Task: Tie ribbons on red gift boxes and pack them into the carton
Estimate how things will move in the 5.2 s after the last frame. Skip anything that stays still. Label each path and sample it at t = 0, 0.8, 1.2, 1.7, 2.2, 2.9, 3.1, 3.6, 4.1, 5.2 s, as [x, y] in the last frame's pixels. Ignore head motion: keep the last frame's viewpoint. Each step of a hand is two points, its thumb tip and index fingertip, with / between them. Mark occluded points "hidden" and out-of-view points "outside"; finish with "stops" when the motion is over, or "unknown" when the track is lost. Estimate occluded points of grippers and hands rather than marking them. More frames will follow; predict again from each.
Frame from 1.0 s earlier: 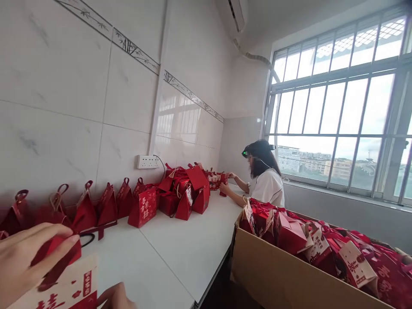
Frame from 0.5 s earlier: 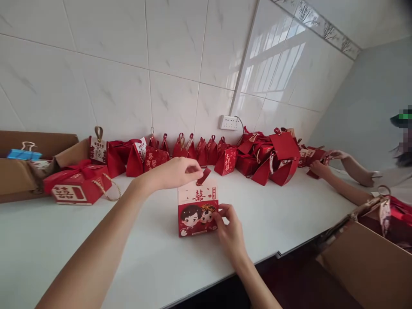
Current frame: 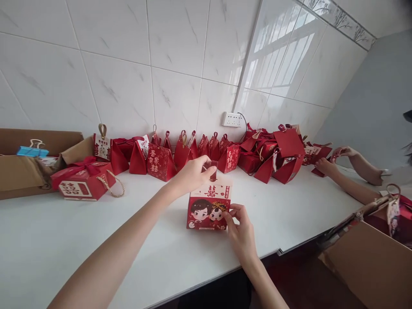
red gift box with cartoon wedding couple: [209, 206] [247, 240] [251, 252] [264, 263] [266, 265] [273, 270] [274, 271] [258, 242] [292, 217] [274, 234]
left hand: [217, 167]/[213, 172] [250, 180]/[243, 184] [253, 184]/[243, 191] [264, 192]/[254, 198] [274, 195]/[266, 205] [270, 215]/[273, 221] [271, 216]/[273, 223] [252, 177]/[249, 184] [286, 238]/[289, 209] [253, 189]/[257, 185]
right hand: [226, 211]/[226, 210] [260, 205]/[254, 199] [265, 209]/[255, 207] [266, 212]/[266, 202] [268, 210]/[269, 215] [281, 217]/[284, 220] [284, 216]/[284, 220] [289, 240]/[274, 217] [287, 221]/[272, 215] [303, 251]/[301, 227]

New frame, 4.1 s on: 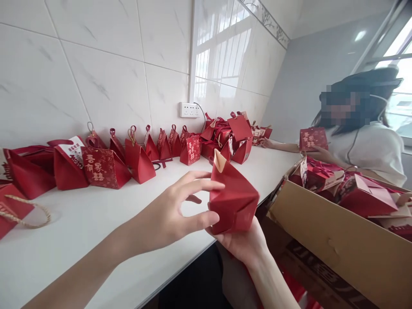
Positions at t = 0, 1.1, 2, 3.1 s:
red gift box with cartoon wedding couple: [233, 196] [218, 216] [210, 254] [209, 248]
left hand: [222, 218]/[227, 191] [197, 179]/[206, 174] [205, 181]/[204, 190] [204, 192]/[205, 197]
right hand: [233, 200]/[222, 198] [238, 224]/[238, 203] [229, 228]/[222, 216] [238, 222]/[223, 212]

